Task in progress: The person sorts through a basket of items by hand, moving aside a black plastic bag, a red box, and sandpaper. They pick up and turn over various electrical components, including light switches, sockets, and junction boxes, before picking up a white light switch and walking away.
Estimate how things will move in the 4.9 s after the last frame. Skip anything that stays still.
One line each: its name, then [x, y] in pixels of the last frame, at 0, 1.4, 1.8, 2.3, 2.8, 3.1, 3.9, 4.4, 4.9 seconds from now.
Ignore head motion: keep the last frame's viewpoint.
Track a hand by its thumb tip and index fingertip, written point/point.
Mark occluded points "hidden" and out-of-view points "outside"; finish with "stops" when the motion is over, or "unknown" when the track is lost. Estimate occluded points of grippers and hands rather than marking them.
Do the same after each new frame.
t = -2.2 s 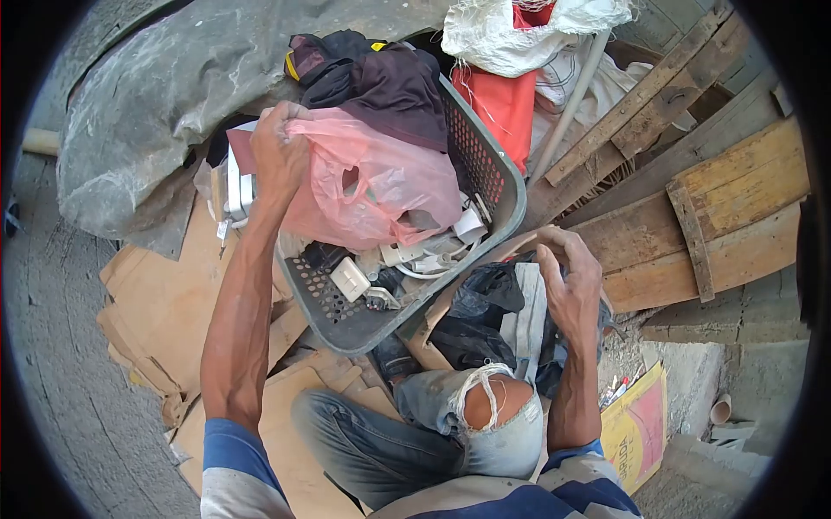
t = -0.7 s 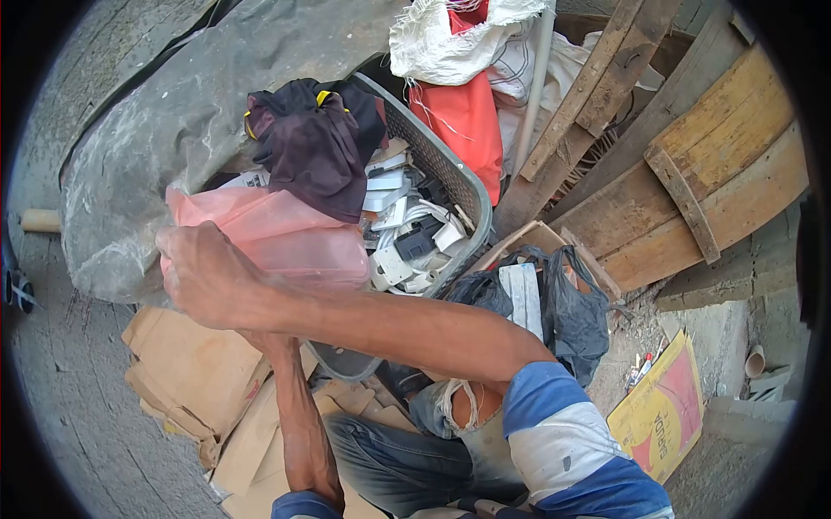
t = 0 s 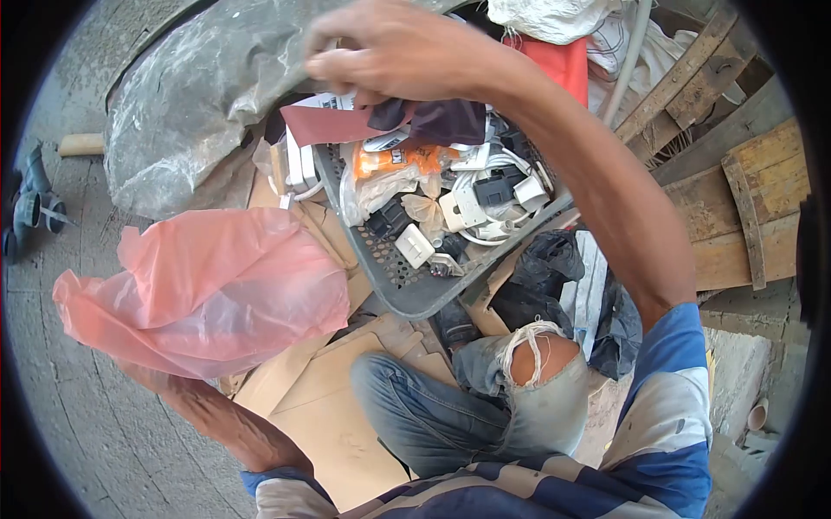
pink plastic bag: [214, 292] [266, 273] [266, 274] [259, 280] stops
dark purple cloth with yellow trim: [439, 119] [439, 119] [358, 70] [390, 85] [745, 155] [751, 276] [593, 88] [727, 362] [623, 297]
red-brown sandpaper: [331, 125] [331, 125] [331, 125] [335, 128] [563, 125] [601, 197] [331, 72] hidden [573, 273]
left hand: [91, 291]/[94, 272] [254, 296]/[257, 300] [278, 310]/[266, 307] [291, 343]/[283, 333] [364, 298]/[348, 279] [423, 279]/[402, 256] [273, 100]/[301, 80] [779, 343]/[771, 327] [540, 339]/[518, 319]
right hand: [321, 68]/[321, 75] [613, 187]/[609, 186] [380, 85]/[407, 24] [455, 80]/[455, 65] [782, 216]/[773, 191] [770, 322]/[768, 298] [668, 49]/[642, 21] [768, 332]/[767, 299] [618, 344]/[636, 341]

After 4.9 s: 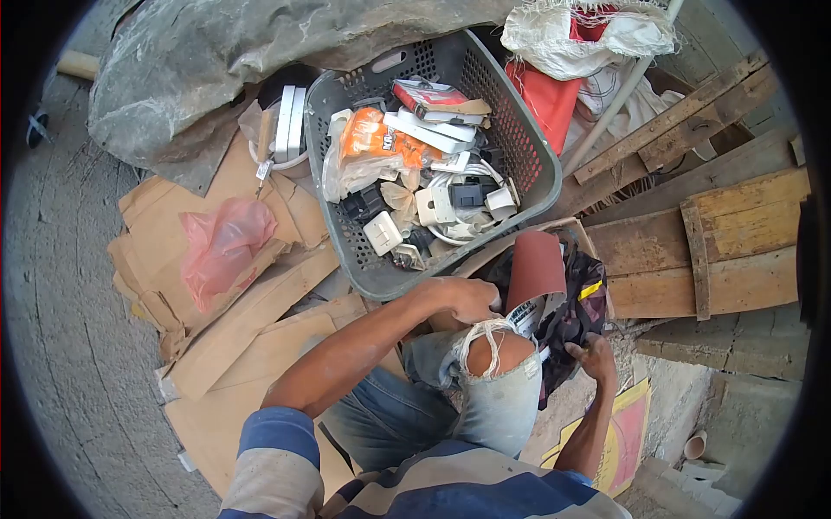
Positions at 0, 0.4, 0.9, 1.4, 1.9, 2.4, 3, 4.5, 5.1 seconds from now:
red-brown sandpaper: [536, 275] [501, 278] stops
orange printed plastic bag: [379, 138] [379, 138] [379, 138] [372, 130] [367, 125] [350, 108] [338, 104] stops
white square light panel with loose wires: [423, 134] [423, 134] [423, 134] [437, 137] [435, 128] [444, 109] [440, 99] stops
tan plastic bag: [399, 200] [399, 200] [399, 200] [399, 200] [407, 185] [409, 133] [401, 123] stops
translucent white plastic bag: [348, 171] [348, 171] [348, 171] [348, 171] [348, 171] [365, 160] [361, 156] stops
cream square light switch: hidden hidden hidden hidden hidden [439, 148] [439, 148] [420, 148] [449, 143]
left hand: [506, 328]/[482, 311] [410, 183]/[412, 162] [428, 146]/[432, 128] [429, 139]/[429, 120] [420, 151]/[424, 133] [413, 106]/[414, 99] [411, 94]/[405, 88] [399, 99]/[398, 87] [401, 99]/[397, 89]
right hand: [569, 348]/[586, 348] [578, 275]/[588, 260] [526, 268]/[538, 251] [524, 267]/[536, 250] [524, 266]/[536, 250] [523, 266]/[535, 250] [541, 259]/[549, 247] [442, 143]/[422, 140] [463, 146]/[460, 141]

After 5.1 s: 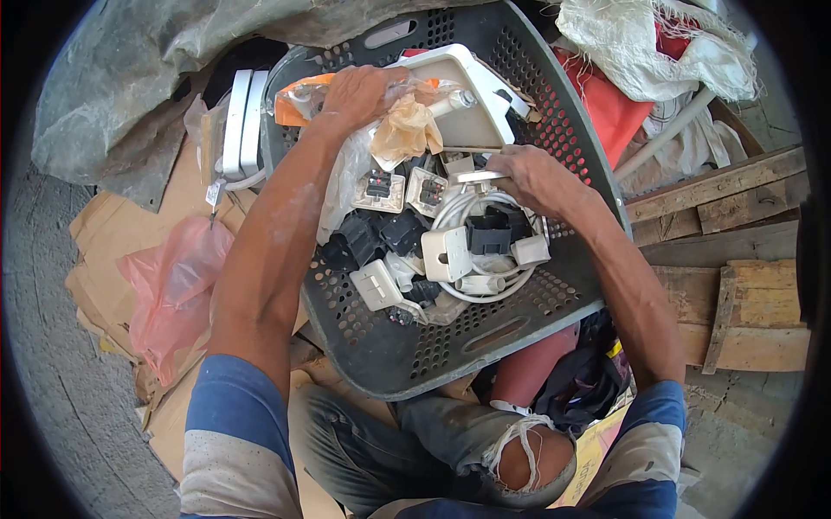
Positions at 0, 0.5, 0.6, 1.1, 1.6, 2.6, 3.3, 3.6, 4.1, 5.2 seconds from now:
orange printed plastic bag: [305, 99] [303, 97] [301, 98] [303, 98] [303, 99] [307, 132] [347, 115] stops
white square light panel with loose wires: [461, 93] [466, 100] [465, 100] [460, 102] [458, 102] [437, 109] [445, 107] [450, 108] stops
tan plastic bag: [405, 130] [406, 130] [406, 129] [408, 130] [409, 128] [424, 173] [419, 183] [419, 183] [417, 164] [319, 127]
translucent white plastic bag: [345, 179] [343, 183] [342, 183] [345, 182] [350, 177] [331, 210] [348, 186] stops
coiled white cable: [487, 249] [487, 249] [487, 249] [487, 249] [478, 252] [525, 214] [523, 216] [521, 218] [527, 214] [535, 217]
cream square light switch: [480, 175] [491, 184] [488, 192] [488, 192] [488, 192] hidden hidden hidden hidden hidden
cream socket housing with round hole: [445, 253] [445, 253] [444, 255] [451, 188] [459, 185] hidden hidden hidden hidden hidden
left hand: [409, 94]/[402, 75] [405, 89]/[401, 73] [404, 90]/[401, 74] [404, 89]/[403, 71] [403, 90]/[405, 72] [410, 141]/[404, 109] [474, 265]/[498, 243] [445, 244]/[472, 229] [457, 199]/[463, 189] [374, 155]/[370, 137]
right hand: [500, 180]/[496, 172] [473, 222]/[469, 184] [467, 261]/[453, 217] [464, 195]/[458, 174] [425, 282]/[431, 267] [474, 162]/[483, 152] [468, 147]/[481, 143] [468, 149]/[478, 142] [479, 142]/[480, 135] [476, 144]/[480, 134]

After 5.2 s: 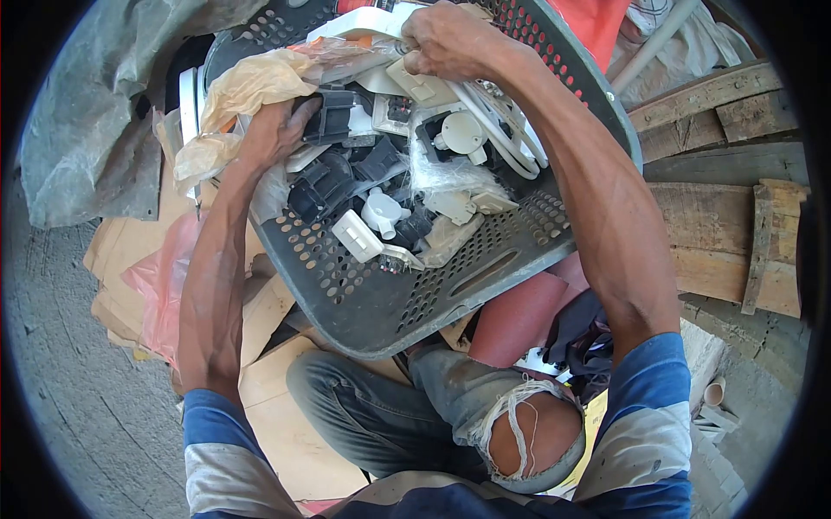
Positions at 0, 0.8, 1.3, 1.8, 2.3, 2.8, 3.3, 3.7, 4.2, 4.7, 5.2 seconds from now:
orange printed plastic bag: [318, 54] [318, 54] [333, 75] [295, 101] [364, 220] [370, 225] stops
white square light panel with loose wires: [361, 25] [358, 40] [348, 48] [335, 32] [379, 123] [331, 104] [331, 104] [331, 104] [331, 104] [378, 108] [375, 139]
white square light panel: hidden [435, 22] [435, 22] [435, 22] [435, 22] [357, 63] [406, 13] [454, 11] outside outside outside
red cardboard box: [371, 9] [371, 9] [371, 9] [371, 9] [371, 9] [364, 15] outside outside outside outside outside
tan plastic bag: [247, 97] [237, 110] [222, 103] [227, 229] [312, 317] [294, 299] stops
translucent white plastic bag: [270, 195] [270, 195] [270, 195] [270, 195] [270, 195] [270, 195] [270, 195] [263, 122] [274, 147] [277, 135] [273, 138]
coiled white cable: [504, 127] [483, 145] [506, 208] stops
left hand: [314, 105]/[310, 89] [312, 119]/[304, 109] [322, 76]/[320, 42] [306, 142]/[308, 121] [343, 204]/[323, 167] [382, 195]/[376, 166] [358, 192]/[351, 158] [332, 136]/[307, 102] [351, 149]/[339, 106] [329, 176]/[329, 138] [303, 209]/[296, 169]
right hand: [417, 62]/[423, 51] [404, 89]/[421, 76] [391, 76]/[375, 41] [408, 46]/[406, 19] [503, 195]/[485, 170] [362, 82]/[349, 41] [385, 6]/outside outside outside outside outside

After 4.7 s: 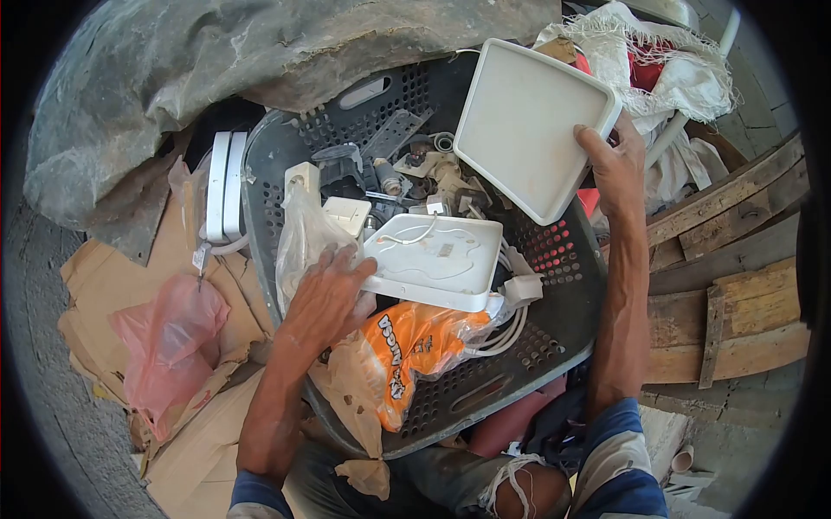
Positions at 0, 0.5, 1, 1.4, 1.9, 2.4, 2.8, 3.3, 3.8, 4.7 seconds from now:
white square light panel with loose wires: [434, 261] [418, 280] [369, 325] [357, 277] stops
white square light panel: [535, 130] [531, 148] [471, 318] [423, 364] [425, 365] [427, 367] [428, 368] [428, 371] stops
red cardboard box: [575, 61] [561, 69] [487, 270] [446, 289] [444, 288] [447, 285] [451, 280] stops
translucent white plastic bag: [308, 240] [302, 242] [263, 245] [291, 264] [289, 256] stops
cream wall switch with exposed back: hidden hidden [455, 192] [455, 192] [455, 192] [455, 192] [455, 192] [447, 190] [433, 122] hidden
left hand: [362, 298]/[366, 263] [340, 326]/[339, 289] [294, 328]/[296, 302] [420, 371]/[400, 300] [421, 364]/[406, 350] [426, 351]/[408, 345] [427, 346]/[409, 344] [426, 346]/[411, 344] stops
right hand: [580, 129]/[585, 105] [577, 137]/[578, 110] [534, 359]/[498, 308] [469, 391]/[418, 365] [452, 160]/[446, 152] [441, 117]/[435, 118] [451, 100]/[442, 100] [470, 184]/[469, 176] [453, 106]/[455, 114] [465, 150]/[459, 145]

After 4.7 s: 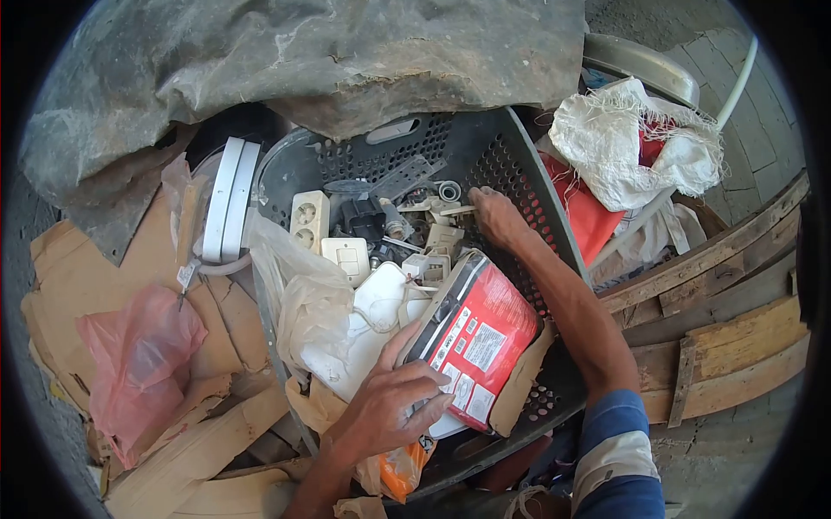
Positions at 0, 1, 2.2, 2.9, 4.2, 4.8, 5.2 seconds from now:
white square light panel: [444, 424] [463, 414] [455, 416] [455, 416] hidden hidden hidden
red cardboard box: [475, 340] [479, 335] [474, 336] [473, 335] [464, 344] [462, 342] [454, 343]
grey cylindrical fitting: [395, 219] [421, 191] hidden hidden [439, 190] stops
metal-framed socket insert: hidden hidden [414, 214] [428, 180] hidden hidden hidden
left hand: [449, 400]/[441, 393] [452, 410]/[450, 397] [444, 412]/[447, 398] [446, 411]/[448, 398] [436, 432]/[437, 418] [445, 429]/[436, 418] [445, 434]/[435, 423]
right hand: [478, 205]/[473, 199] [436, 185]/[428, 180] [430, 202]/[423, 197] [449, 178]/[445, 175] [423, 240]/[405, 229] [439, 243]/[436, 243] [421, 254]/[428, 248]

